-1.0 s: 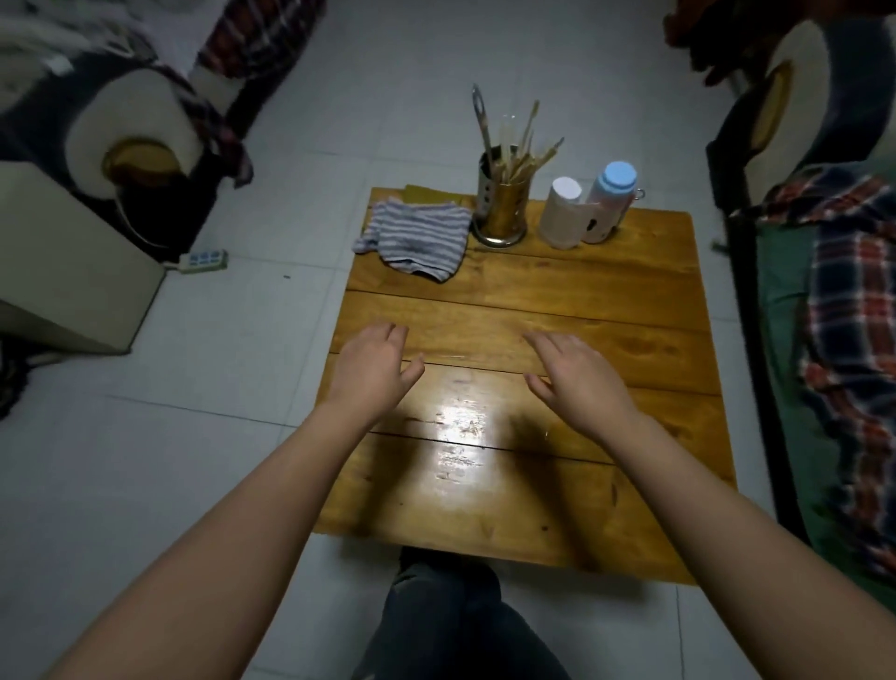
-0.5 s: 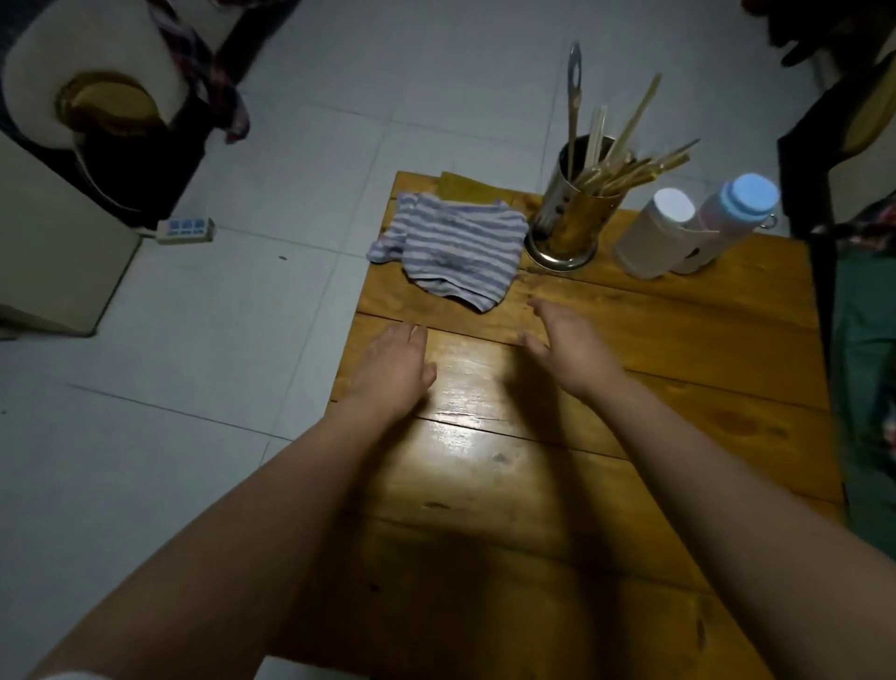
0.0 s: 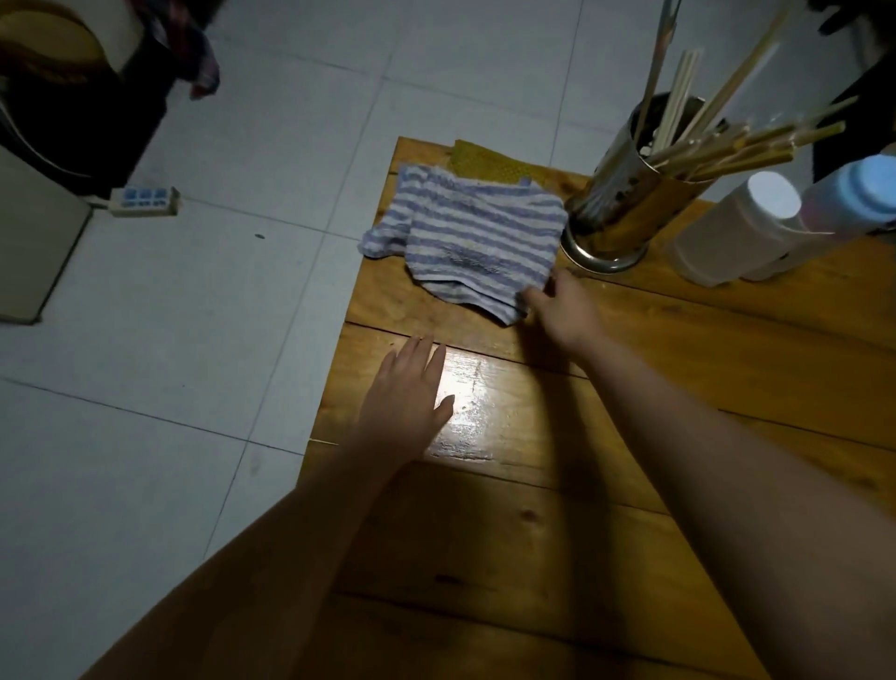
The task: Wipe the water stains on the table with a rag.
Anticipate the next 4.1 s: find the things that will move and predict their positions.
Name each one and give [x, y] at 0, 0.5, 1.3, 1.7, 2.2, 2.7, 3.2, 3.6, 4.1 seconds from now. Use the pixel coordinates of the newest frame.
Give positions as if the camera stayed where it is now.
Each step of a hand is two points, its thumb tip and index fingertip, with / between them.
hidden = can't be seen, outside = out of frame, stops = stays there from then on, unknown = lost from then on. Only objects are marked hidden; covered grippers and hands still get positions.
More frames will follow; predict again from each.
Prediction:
purple and white striped rag: [473, 241] [468, 239] [729, 506] [783, 537] [776, 536] [786, 552] [809, 644] [717, 647] [770, 644]
left hand: [455, 386]/[443, 332] [453, 396]/[441, 344] [590, 602]/[572, 530] [615, 623]/[602, 555] [612, 617]/[597, 554] [597, 618]/[584, 560] [581, 625]/[576, 568] [565, 670]/[537, 588] [555, 650]/[548, 584]
right hand: [520, 287]/[531, 274] [513, 243]/[521, 246] [796, 479]/[795, 476] [845, 563]/[833, 563] [765, 530]/[776, 474] [758, 562]/[768, 511] [760, 644]/[766, 593] [664, 649]/[689, 588] [739, 628]/[760, 584]

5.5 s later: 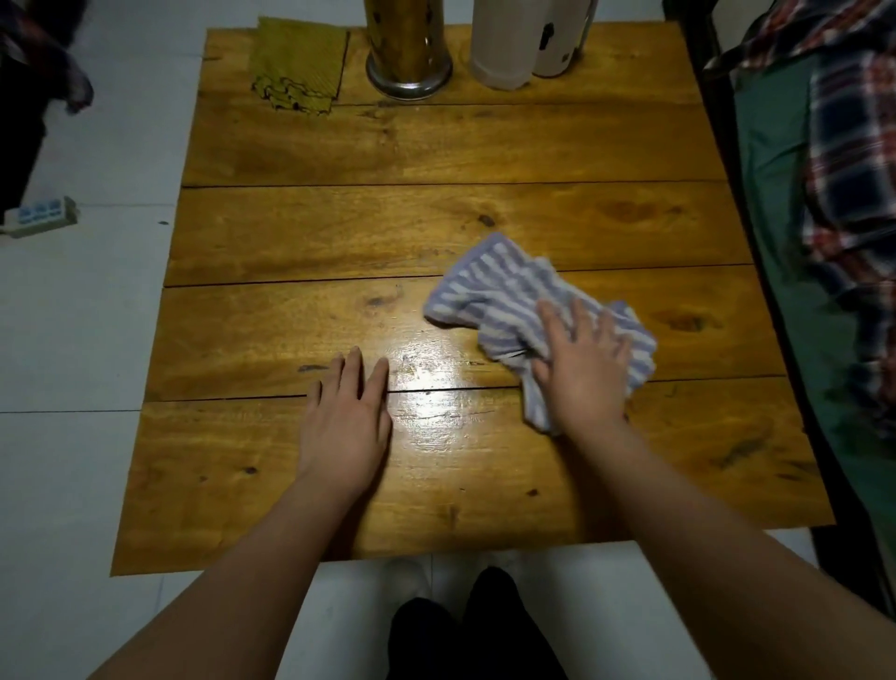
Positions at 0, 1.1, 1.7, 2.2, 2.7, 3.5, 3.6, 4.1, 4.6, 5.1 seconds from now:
purple and white striped rag: [536, 322] [581, 341] [527, 391] [570, 380] [586, 393] [560, 316] [529, 285] [311, 133] [277, 57] [284, 76]
left hand: [386, 399]/[381, 350] [376, 420]/[372, 370] [384, 432]/[379, 376] [427, 395]/[417, 354] [521, 358]/[497, 336] [498, 276]/[484, 283] [460, 245]/[447, 252] [236, 103]/[227, 112] [212, 15]/[204, 20] [224, 53]/[201, 48]
right hand: [530, 352]/[546, 294] [575, 364]/[591, 323] [542, 421]/[530, 364] [581, 395]/[600, 355] [676, 411]/[692, 420] [634, 276]/[642, 261] [598, 239]/[608, 221] [355, 75]/[372, 58] [336, 29]/[325, 19] [338, 66]/[341, 43]

